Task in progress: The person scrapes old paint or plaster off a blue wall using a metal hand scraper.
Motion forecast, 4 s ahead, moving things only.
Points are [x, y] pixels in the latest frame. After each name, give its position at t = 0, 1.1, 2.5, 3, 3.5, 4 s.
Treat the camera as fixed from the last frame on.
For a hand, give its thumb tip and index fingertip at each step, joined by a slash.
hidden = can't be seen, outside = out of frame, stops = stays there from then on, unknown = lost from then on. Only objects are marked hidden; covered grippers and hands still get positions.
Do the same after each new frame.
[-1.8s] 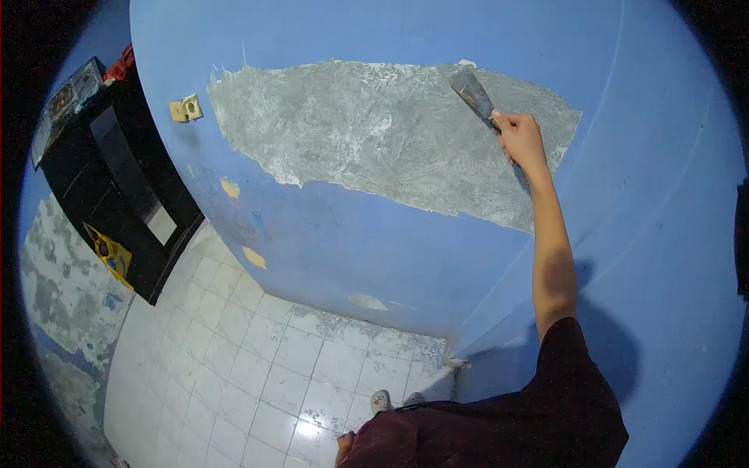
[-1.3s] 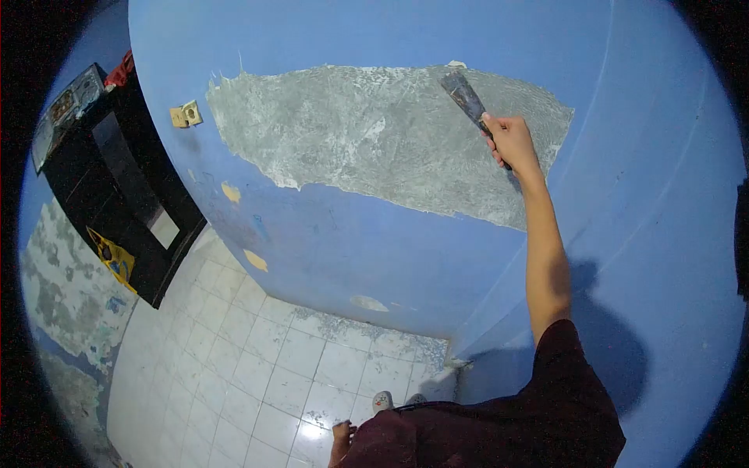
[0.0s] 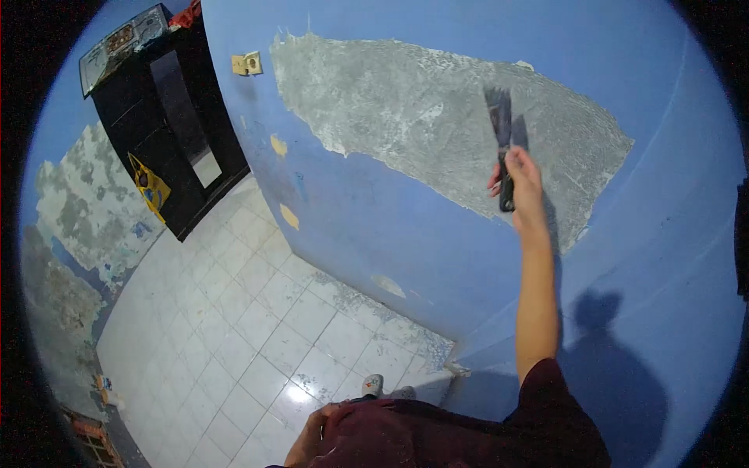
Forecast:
metal hand scraper with black handle: [503, 146] [340, 259] [362, 277] [447, 175] [459, 106] [454, 99]
left hand: [346, 400]/[341, 391] [308, 347]/[310, 348] [352, 284]/[355, 289] [437, 187]/[446, 169] [453, 109]/[455, 91] [450, 105]/[454, 89]
right hand: [507, 155]/[498, 160] [340, 270]/[345, 267] [373, 286]/[388, 273] [467, 164]/[472, 141] [462, 91]/[468, 68] [464, 88]/[469, 67]

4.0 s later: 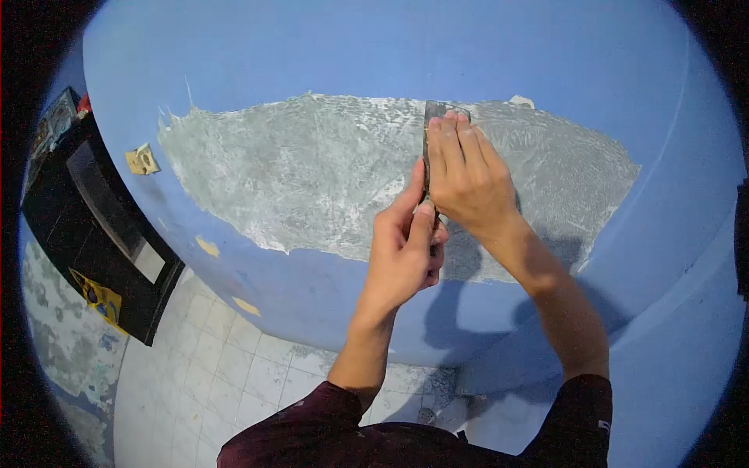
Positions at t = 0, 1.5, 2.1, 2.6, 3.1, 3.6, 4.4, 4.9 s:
metal hand scraper with black handle: [432, 183] [489, 166] [412, 194] [407, 185] [408, 180] [403, 181] [452, 184] [442, 197]
left hand: [433, 201]/[425, 163] [493, 186]/[462, 156] [407, 213]/[395, 177] [410, 203]/[399, 156] [410, 200]/[398, 154] [410, 198]/[395, 153] [455, 193]/[419, 153] [445, 207]/[407, 170]
right hand: [440, 158]/[444, 122] [595, 222]/[594, 195] [453, 182]/[446, 152] [419, 158]/[425, 126] [419, 155]/[426, 119] [422, 152]/[425, 121] [499, 243]/[500, 227] [477, 426]/[479, 420]

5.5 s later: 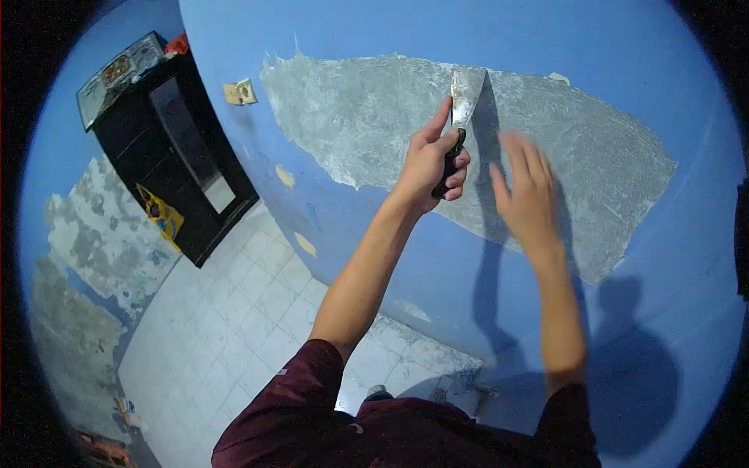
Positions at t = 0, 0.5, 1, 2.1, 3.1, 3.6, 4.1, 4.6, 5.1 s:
metal hand scraper with black handle: [459, 128] [447, 125] [454, 124] [487, 134] [496, 111] [336, 157] [301, 149] [378, 190] [487, 247]
left hand: [457, 132]/[450, 102] [447, 121]/[447, 97] [451, 132]/[448, 100] [488, 143]/[472, 111] [489, 117]/[467, 94] [349, 169]/[340, 157] [312, 161]/[302, 151] [390, 210]/[377, 189] [496, 272]/[485, 244]
right hand: [495, 172]/[501, 143] [456, 106]/[466, 90] [460, 107]/[466, 79] [496, 130]/[490, 100] [461, 403]/[467, 401] [455, 415]/[462, 415] [442, 436]/[447, 437] [423, 435]/[429, 443] [443, 434]/[444, 443]

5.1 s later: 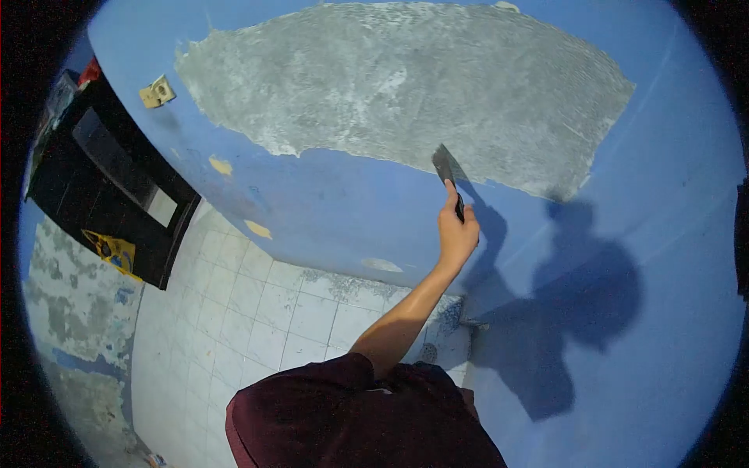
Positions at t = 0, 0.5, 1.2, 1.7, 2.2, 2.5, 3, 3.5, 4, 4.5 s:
metal hand scraper with black handle: [451, 184] [436, 208] [440, 172] [429, 171] [421, 180] [427, 181] [424, 179] [407, 182] [413, 179] [407, 174]
left hand: [466, 207]/[448, 182] [426, 224]/[425, 207] [424, 180]/[421, 177] [412, 180]/[414, 176] [407, 189]/[408, 181] [401, 185]/[411, 179] [395, 191]/[415, 175] [383, 198]/[402, 175] [384, 201]/[403, 175] [386, 185]/[403, 176]
right hand: [452, 380]/[455, 388] [461, 370]/[461, 380] [442, 324]/[446, 318] [403, 340]/[407, 337] [415, 352]/[418, 347] [415, 352]/[414, 352] [408, 238]/[435, 222] [396, 187]/[429, 184] [402, 180]/[431, 173] [399, 179]/[429, 170]

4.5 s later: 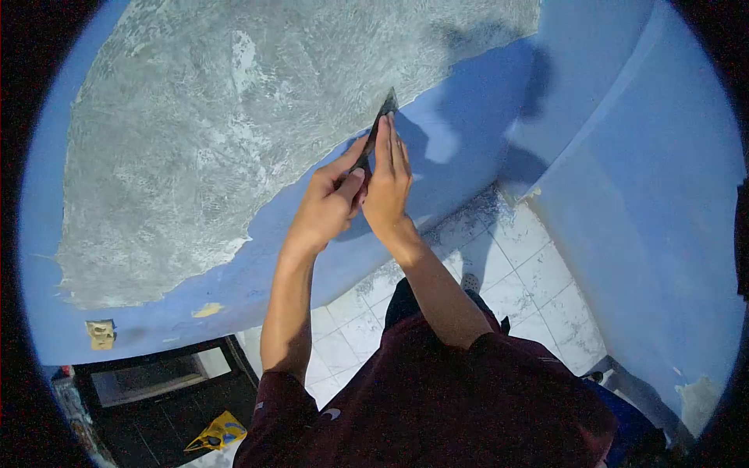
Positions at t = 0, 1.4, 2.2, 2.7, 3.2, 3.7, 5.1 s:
metal hand scraper with black handle: [371, 143] [399, 135] [403, 134] [401, 134] [401, 135] [399, 137] [410, 132]
left hand: [364, 179]/[367, 149] [397, 165]/[397, 126] [399, 162]/[404, 128] [402, 162]/[401, 127] [403, 164]/[403, 131] [402, 164]/[403, 130] [407, 161]/[407, 128]
right hand: [366, 156]/[388, 115] [382, 134]/[410, 101] [389, 134]/[416, 100] [387, 133]/[418, 98] [388, 132]/[418, 101] [393, 133]/[415, 104] [399, 130]/[427, 97]

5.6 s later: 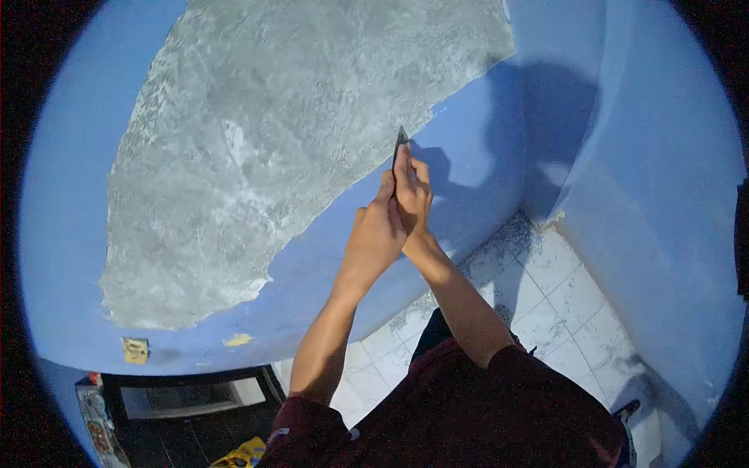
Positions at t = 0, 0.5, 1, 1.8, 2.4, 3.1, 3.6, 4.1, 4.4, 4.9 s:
left hand: [393, 206]/[387, 173] [402, 218]/[392, 178] [408, 212]/[394, 172] [412, 210]/[392, 168] [404, 213]/[391, 174] [416, 212]/[396, 173] [415, 209]/[392, 173] [425, 206]/[399, 168] [413, 213]/[391, 177] [419, 208]/[399, 175]

